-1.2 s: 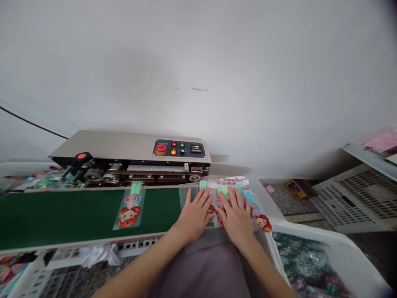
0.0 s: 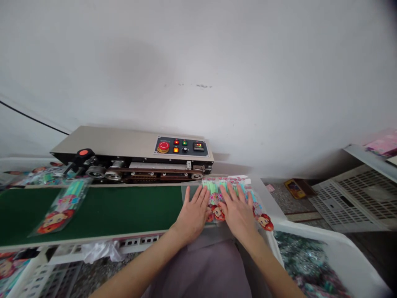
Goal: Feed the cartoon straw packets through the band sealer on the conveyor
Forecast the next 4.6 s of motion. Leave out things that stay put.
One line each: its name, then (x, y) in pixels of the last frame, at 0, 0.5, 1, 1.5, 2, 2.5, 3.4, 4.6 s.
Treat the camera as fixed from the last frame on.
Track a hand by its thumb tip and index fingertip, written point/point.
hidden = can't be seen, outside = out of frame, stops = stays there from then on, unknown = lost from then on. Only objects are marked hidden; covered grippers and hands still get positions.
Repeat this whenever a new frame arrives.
cartoon straw packet: (210, 201) (198, 200) (136, 203) (136, 203) hidden hidden hidden hidden
cartoon straw packet: hidden (212, 198) (208, 198) (172, 197) (106, 205) (106, 205) hidden hidden
cartoon straw packet: hidden hidden (217, 201) (209, 200) (202, 200) (144, 203) hidden hidden
cartoon straw packet: hidden hidden hidden hidden hidden (216, 202) (128, 203) hidden
cartoon straw packet: hidden hidden hidden hidden hidden hidden (208, 201) (57, 203)
cartoon straw packet: hidden hidden hidden hidden hidden hidden (222, 201) (157, 201)
left hand: (211, 209)/(212, 193) (198, 206)/(199, 191) (214, 209)/(215, 192) (197, 204)/(200, 190) (206, 208)/(208, 193) (221, 208)/(222, 192) (211, 211)/(213, 194) (216, 205)/(218, 193)
right hand: (221, 202)/(218, 189) (209, 204)/(207, 191) (220, 203)/(215, 191) (215, 202)/(208, 192) (211, 202)/(215, 188) (226, 200)/(223, 190) (222, 202)/(217, 189) (223, 204)/(225, 192)

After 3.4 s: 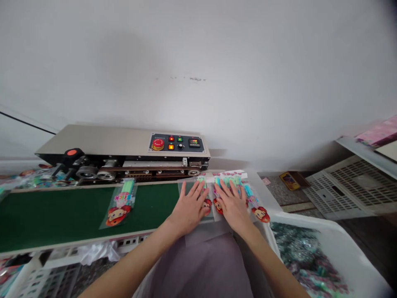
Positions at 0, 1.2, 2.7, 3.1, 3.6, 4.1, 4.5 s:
cartoon straw packet: (203, 197) (41, 208) hidden hidden hidden hidden hidden
cartoon straw packet: (218, 196) (152, 200) hidden hidden hidden hidden hidden
cartoon straw packet: hidden (213, 195) (46, 210) hidden hidden hidden hidden
cartoon straw packet: hidden hidden (212, 197) (202, 196) (147, 201) (147, 201) hidden
blue cartoon straw packet: (256, 204) (256, 204) (222, 194) (227, 192) (209, 193) (191, 194) (159, 212)
left hand: (207, 206)/(209, 190) (212, 201)/(214, 189) (211, 202)/(209, 188) (207, 206)/(206, 189) (185, 273)/(200, 253) (191, 292)/(195, 265) outside/(200, 275)
right hand: (218, 197)/(213, 185) (219, 198)/(221, 187) (219, 201)/(216, 188) (226, 199)/(223, 185) (207, 198)/(206, 187) (183, 196)/(186, 183) (217, 254)/(209, 230)

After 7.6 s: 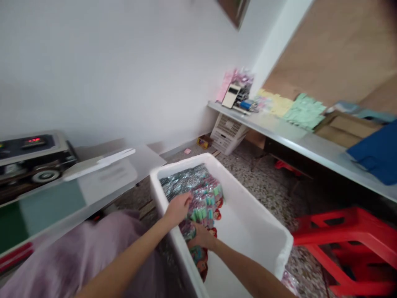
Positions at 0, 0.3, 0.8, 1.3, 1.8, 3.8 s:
stack of cartoon straw packets: (195, 242) (201, 242) (195, 223) (91, 204) (6, 179) (88, 171)
left hand: (189, 200)/(193, 202) (175, 205)/(176, 204) (188, 213)/(190, 196) (128, 207)/(121, 188) (66, 194)/(59, 163) (101, 176)/(98, 174)
right hand: (186, 248)/(185, 230) (199, 236)/(195, 218) (200, 219)/(196, 199) (98, 206)/(117, 174) (59, 188)/(76, 161) (100, 165)/(113, 157)

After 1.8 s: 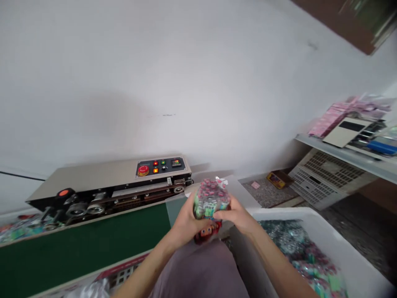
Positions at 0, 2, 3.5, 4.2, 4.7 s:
stack of cartoon straw packets: (210, 209) (216, 202) (212, 203) stops
left hand: (213, 222)/(204, 189) (211, 201)/(206, 197) (195, 216)/(197, 201) (197, 215)/(196, 200) (193, 211)/(193, 198)
right hand: (213, 216)/(212, 190) (217, 193)/(218, 185) (202, 216)/(199, 202) (203, 214)/(199, 204) (198, 218)/(195, 207)

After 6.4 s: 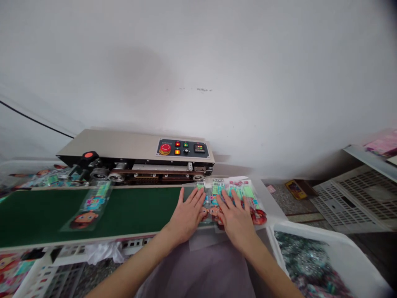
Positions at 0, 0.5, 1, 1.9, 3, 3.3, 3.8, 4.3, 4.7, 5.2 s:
cartoon straw packet: (202, 203) (148, 204) (148, 204) hidden hidden hidden hidden hidden hidden hidden
cartoon straw packet: hidden (215, 203) (213, 202) (208, 201) (122, 204) (122, 204) hidden hidden hidden hidden
cartoon straw packet: hidden hidden hidden hidden (199, 199) (166, 201) (166, 201) (166, 201) hidden hidden
cartoon straw packet: hidden hidden hidden hidden (212, 205) (211, 205) (208, 205) (180, 203) (126, 206) (126, 206)
cartoon straw packet: hidden hidden hidden hidden hidden hidden hidden (211, 209) (210, 203) (183, 202)
left hand: (205, 212)/(207, 196) (220, 217)/(220, 198) (220, 217)/(220, 199) (212, 211)/(213, 197) (203, 208)/(204, 193) (214, 209)/(214, 194) (213, 214)/(215, 196) (192, 207)/(191, 192) (217, 213)/(218, 196) (198, 206)/(195, 190)
right hand: (219, 208)/(215, 196) (222, 190)/(215, 186) (219, 187)/(210, 182) (222, 205)/(220, 193) (214, 208)/(212, 195) (224, 207)/(222, 195) (218, 205)/(217, 193) (215, 206)/(216, 194) (224, 202)/(222, 190) (215, 197)/(218, 185)

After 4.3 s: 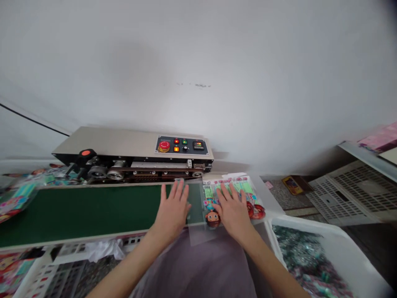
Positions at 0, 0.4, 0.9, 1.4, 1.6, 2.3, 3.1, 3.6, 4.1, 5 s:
cartoon straw packet: (180, 199) (126, 204) (126, 204) hidden hidden hidden hidden hidden hidden hidden
cartoon straw packet: (212, 205) (211, 199) (184, 199) (118, 203) (118, 203) hidden hidden hidden hidden hidden
cartoon straw packet: hidden hidden hidden (216, 199) (216, 199) (203, 195) (107, 203) (107, 203) hidden hidden
cartoon straw packet: hidden hidden hidden hidden hidden (218, 197) (185, 196) (125, 200) (125, 200) hidden
cartoon straw packet: hidden hidden hidden hidden hidden hidden (211, 198) (199, 197) (141, 199) hidden
cartoon straw packet: hidden hidden hidden hidden hidden hidden hidden (212, 198) (207, 197) (100, 202)
cartoon straw packet: hidden hidden hidden hidden hidden hidden hidden hidden (220, 199) (176, 196)
left hand: (192, 203)/(191, 189) (217, 208)/(218, 192) (198, 202)/(195, 187) (221, 209)/(220, 193) (221, 209)/(220, 193) (207, 204)/(206, 190) (204, 202)/(201, 188) (203, 205)/(204, 191) (213, 207)/(214, 193) (209, 200)/(209, 187)
right hand: (215, 202)/(216, 190) (224, 198)/(222, 186) (215, 193)/(218, 181) (226, 190)/(218, 184) (219, 184)/(213, 180) (218, 201)/(217, 189) (214, 198)/(218, 187) (214, 201)/(213, 190) (219, 202)/(219, 190) (222, 199)/(220, 188)

